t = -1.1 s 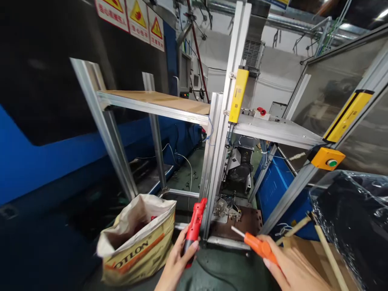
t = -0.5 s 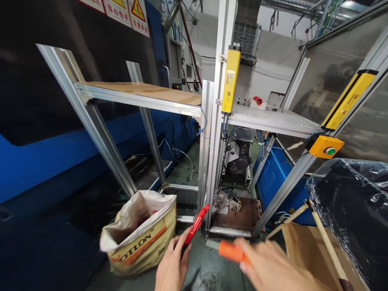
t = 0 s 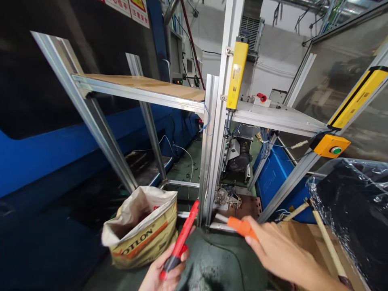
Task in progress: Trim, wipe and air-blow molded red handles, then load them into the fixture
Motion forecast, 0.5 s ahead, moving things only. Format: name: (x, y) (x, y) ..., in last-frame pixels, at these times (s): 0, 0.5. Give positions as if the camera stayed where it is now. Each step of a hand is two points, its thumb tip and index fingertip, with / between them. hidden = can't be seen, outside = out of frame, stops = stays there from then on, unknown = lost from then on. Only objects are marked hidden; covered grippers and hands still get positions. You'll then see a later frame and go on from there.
red molded handle with black grip: (181, 240) (174, 230)
orange trimming knife: (241, 227) (225, 240)
left hand: (181, 245)/(187, 249) (171, 236)/(179, 225)
right hand: (250, 252)/(242, 243) (238, 265)/(228, 256)

